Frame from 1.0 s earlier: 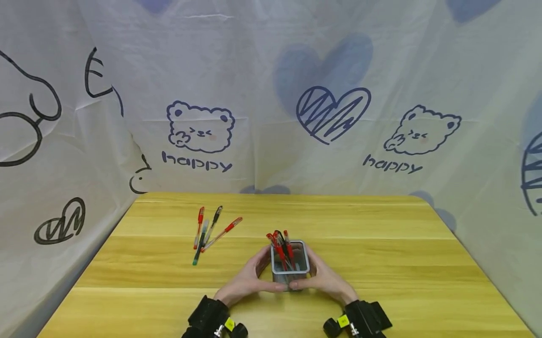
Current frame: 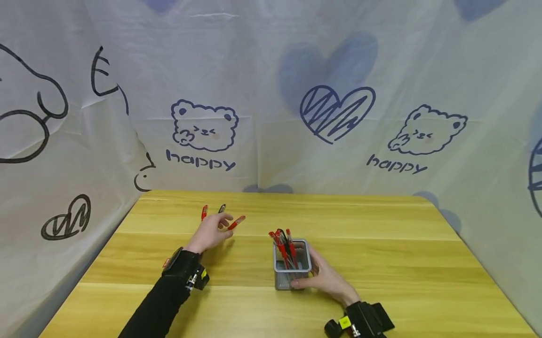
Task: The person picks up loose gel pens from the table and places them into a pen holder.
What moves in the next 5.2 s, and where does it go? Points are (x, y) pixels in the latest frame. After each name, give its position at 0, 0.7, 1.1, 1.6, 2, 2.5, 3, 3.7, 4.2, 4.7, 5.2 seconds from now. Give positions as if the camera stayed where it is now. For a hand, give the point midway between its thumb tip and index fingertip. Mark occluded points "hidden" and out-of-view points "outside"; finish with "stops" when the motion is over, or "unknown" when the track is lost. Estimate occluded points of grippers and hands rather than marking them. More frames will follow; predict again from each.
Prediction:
red gel pen: (229, 228) (230, 228) (230, 228) (231, 225) (234, 222) (240, 222) (248, 221) (263, 227) (273, 235) (281, 248) (303, 254)
left hand: (233, 223) (232, 224) (232, 225) (233, 220) (235, 218) (242, 215) (247, 216) (262, 221) (272, 231) (274, 242) (231, 232)

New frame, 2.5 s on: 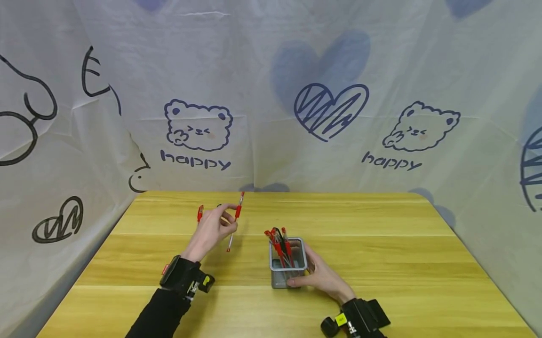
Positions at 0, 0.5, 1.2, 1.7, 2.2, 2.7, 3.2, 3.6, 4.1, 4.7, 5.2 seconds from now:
red gel pen: (235, 222) (243, 220) (259, 226) (269, 233) (277, 246) (299, 253) stops
black gel pen: (212, 211) (212, 211) (212, 211) (212, 211) (212, 211) (212, 211) (212, 211) (213, 219) (215, 222) (218, 227) (219, 241)
left hand: (238, 214) (242, 215) (257, 220) (268, 230) (270, 241) (226, 232) (223, 238) (222, 239) (221, 239) (219, 241) (213, 249)

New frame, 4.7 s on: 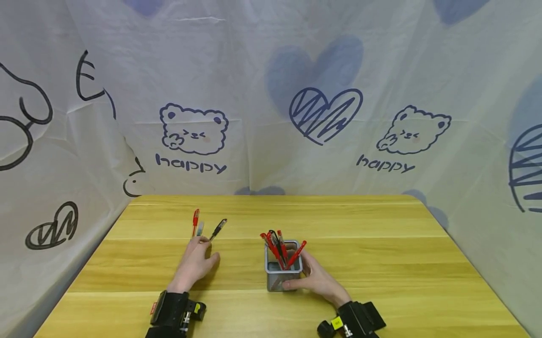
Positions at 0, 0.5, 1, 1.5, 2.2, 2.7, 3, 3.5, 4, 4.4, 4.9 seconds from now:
black gel pen: (213, 235) (215, 247) (214, 250) (213, 250) (210, 242) (217, 238) (224, 233) (237, 229) (261, 232) (282, 235) (292, 251)
left hand: (216, 245) (210, 253) (211, 252) (212, 252) (210, 245) (218, 237) (224, 234) (237, 231) (260, 236) (280, 239) (265, 235)

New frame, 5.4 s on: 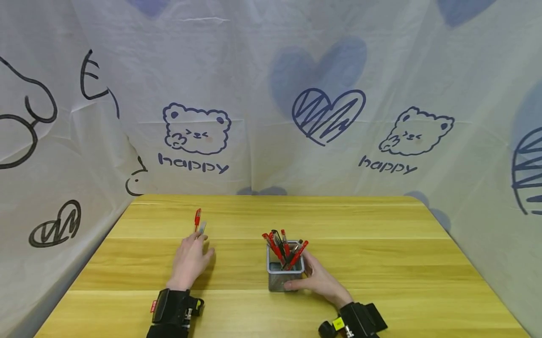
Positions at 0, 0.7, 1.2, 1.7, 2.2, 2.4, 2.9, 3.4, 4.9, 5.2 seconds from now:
green pen with translucent cap: (202, 229) (202, 229) (202, 229) (202, 234) (209, 253) (209, 254) (209, 251) (211, 246) (249, 233) (260, 234)
left hand: (212, 239) (212, 243) (211, 246) (210, 250) (207, 252) (208, 253) (211, 250) (214, 242) (249, 234) (260, 236)

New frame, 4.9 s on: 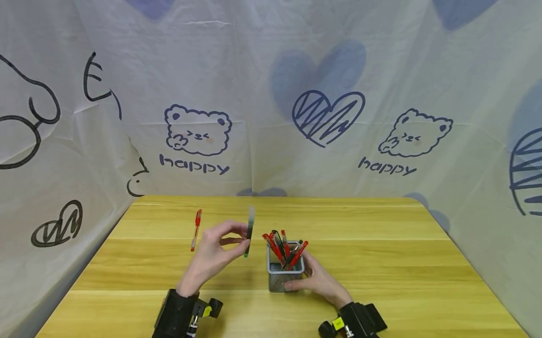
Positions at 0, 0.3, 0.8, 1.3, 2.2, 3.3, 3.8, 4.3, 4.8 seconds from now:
green pen with translucent cap: (249, 233) (261, 234) (276, 239) (284, 244) (301, 263) stops
red gel pen: (196, 230) (196, 230) (196, 230) (196, 230) (196, 230) (198, 229) (204, 235) (211, 250) (212, 251)
left hand: (250, 234) (261, 236) (274, 241) (282, 248) (214, 238) (208, 243) (205, 247) (203, 252) (207, 250)

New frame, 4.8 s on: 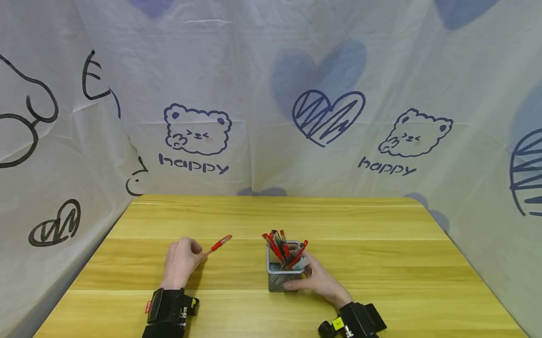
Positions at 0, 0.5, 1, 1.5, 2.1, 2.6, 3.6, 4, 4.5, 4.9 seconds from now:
red gel pen: (211, 251) (211, 251) (211, 250) (211, 250) (208, 245) (207, 239) (212, 227) (220, 219) (229, 219) (246, 225)
left hand: (206, 250) (209, 247) (210, 249) (210, 249) (208, 247) (207, 241) (215, 228) (221, 222) (232, 224) (248, 228)

